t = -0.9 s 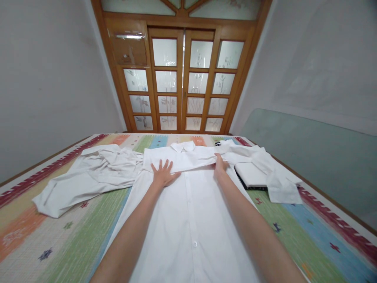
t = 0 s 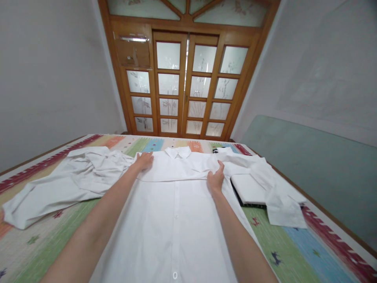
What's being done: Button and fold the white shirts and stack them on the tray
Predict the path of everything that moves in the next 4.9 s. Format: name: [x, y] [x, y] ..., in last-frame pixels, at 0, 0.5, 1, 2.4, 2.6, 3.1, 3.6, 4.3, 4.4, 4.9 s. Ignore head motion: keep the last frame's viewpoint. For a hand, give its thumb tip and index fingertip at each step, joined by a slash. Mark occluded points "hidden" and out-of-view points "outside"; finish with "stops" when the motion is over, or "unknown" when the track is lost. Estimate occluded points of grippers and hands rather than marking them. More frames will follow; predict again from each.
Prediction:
white button-up shirt: [177, 203] [177, 201] [177, 201] [177, 206] [178, 206] [178, 207] [178, 212] [177, 214] [177, 214] [176, 217]
left hand: [152, 157]/[153, 154] [150, 156]/[149, 157] [148, 154]/[147, 155] [159, 172]/[152, 164] [154, 173]/[150, 166] [150, 172]/[141, 165] [147, 174]/[148, 172] [167, 175]/[168, 169] [187, 182]/[184, 167] [178, 162]/[177, 160]
right hand: [212, 173]/[218, 161] [212, 172]/[220, 162] [215, 171]/[223, 164] [196, 174]/[201, 167] [196, 174]/[201, 167] [197, 178]/[202, 170] [247, 173]/[249, 170] [246, 154]/[243, 156] [235, 152]/[232, 154] [201, 162]/[199, 171]

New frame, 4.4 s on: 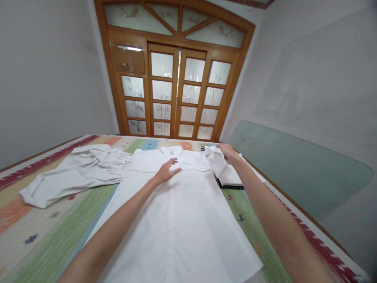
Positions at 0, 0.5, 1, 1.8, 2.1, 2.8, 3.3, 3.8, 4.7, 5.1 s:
left hand: [179, 171]/[177, 160] [172, 155]/[171, 154] [147, 151]/[147, 150] [144, 166]/[140, 158] [139, 166]/[141, 158] [140, 165]/[142, 158] [140, 166]/[145, 162] [151, 168]/[151, 163] [150, 168]/[150, 163] [149, 167]/[146, 161]
right hand: [216, 147]/[214, 149] [190, 154]/[189, 161] [204, 165]/[202, 162] [194, 157]/[193, 158] [196, 160]/[195, 161] [197, 156]/[197, 157] [197, 151]/[195, 151] [192, 160]/[196, 158] [200, 152]/[199, 151] [196, 157]/[196, 157]

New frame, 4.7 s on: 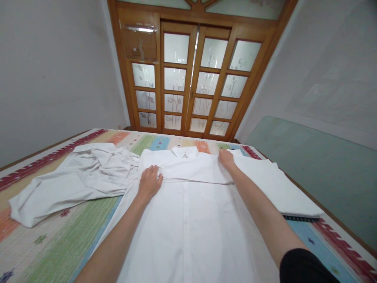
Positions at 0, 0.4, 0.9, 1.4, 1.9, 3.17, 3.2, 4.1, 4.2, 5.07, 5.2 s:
white button-up shirt: [186, 204] [187, 206] [177, 207] [178, 207] [178, 204] [181, 203] [181, 204] [180, 207] stops
left hand: [160, 175]/[160, 168] [159, 174]/[156, 165] [147, 169]/[134, 161] [131, 165]/[126, 160] [146, 153]/[148, 152] [159, 163]/[158, 160] [160, 166]/[159, 162] [141, 166]/[139, 168] [142, 165]/[140, 167] [138, 167]/[136, 164] [137, 167]/[135, 164]
right hand: [220, 157]/[219, 155] [215, 162]/[215, 161] [210, 169]/[216, 163] [212, 168]/[216, 162] [205, 174]/[208, 166] [207, 171]/[214, 164] [207, 170]/[214, 164] [212, 172]/[214, 169] [212, 172]/[214, 169] [213, 169]/[216, 166] [212, 168]/[216, 164]

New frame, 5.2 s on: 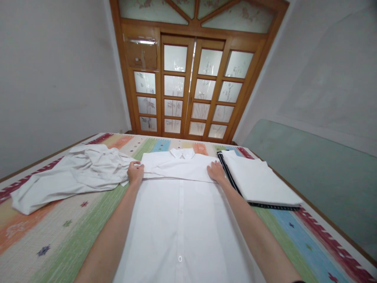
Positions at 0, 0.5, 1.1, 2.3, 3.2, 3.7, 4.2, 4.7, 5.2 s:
white button-up shirt: [181, 202] [181, 202] [181, 202] [181, 209] [181, 222] [180, 222] [182, 223] stops
left hand: [142, 166]/[140, 163] [140, 167]/[140, 162] [160, 171]/[156, 165] [150, 187]/[151, 177] [112, 224]/[110, 202] [133, 202]/[126, 198] [132, 205]/[129, 204] [135, 205]/[130, 192] [164, 219]/[166, 204]
right hand: [209, 167]/[212, 164] [206, 167]/[210, 162] [208, 165]/[211, 161] [213, 196]/[212, 184] [253, 253]/[244, 224] [237, 214]/[237, 205] [239, 215]/[239, 206] [240, 214]/[241, 205] [238, 214]/[239, 208]

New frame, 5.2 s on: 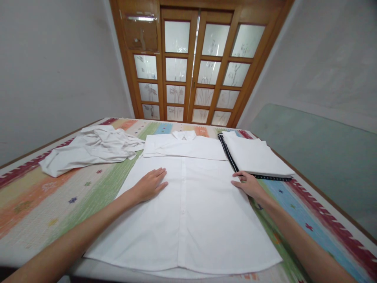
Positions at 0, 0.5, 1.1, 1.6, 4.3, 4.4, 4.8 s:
left hand: [167, 184]/[168, 174] [143, 165]/[137, 159] [145, 175]/[143, 174] [142, 182]/[138, 179] unknown
right hand: [232, 182]/[233, 177] [232, 182]/[233, 178] [186, 172]/[183, 168] [165, 175]/[164, 166] [157, 173]/[154, 164] [157, 174]/[153, 165] [150, 206]/[147, 187]

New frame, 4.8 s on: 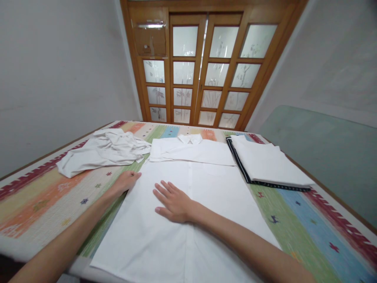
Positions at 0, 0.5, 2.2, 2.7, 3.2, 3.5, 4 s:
white button-up shirt: [190, 194] [190, 196] [192, 197] [192, 200] [192, 204] stops
left hand: [142, 175]/[139, 181] [144, 185]/[136, 186] [144, 186]/[142, 185] [142, 183]/[139, 186] [145, 182]/[136, 187] [142, 186]/[129, 192] [132, 198]/[129, 188]
right hand: [156, 211]/[154, 191] [195, 255]/[178, 242] [254, 196]/[251, 195] [257, 194]/[256, 198] [249, 192]/[249, 194] [249, 194]/[249, 196] [259, 214]/[256, 203]

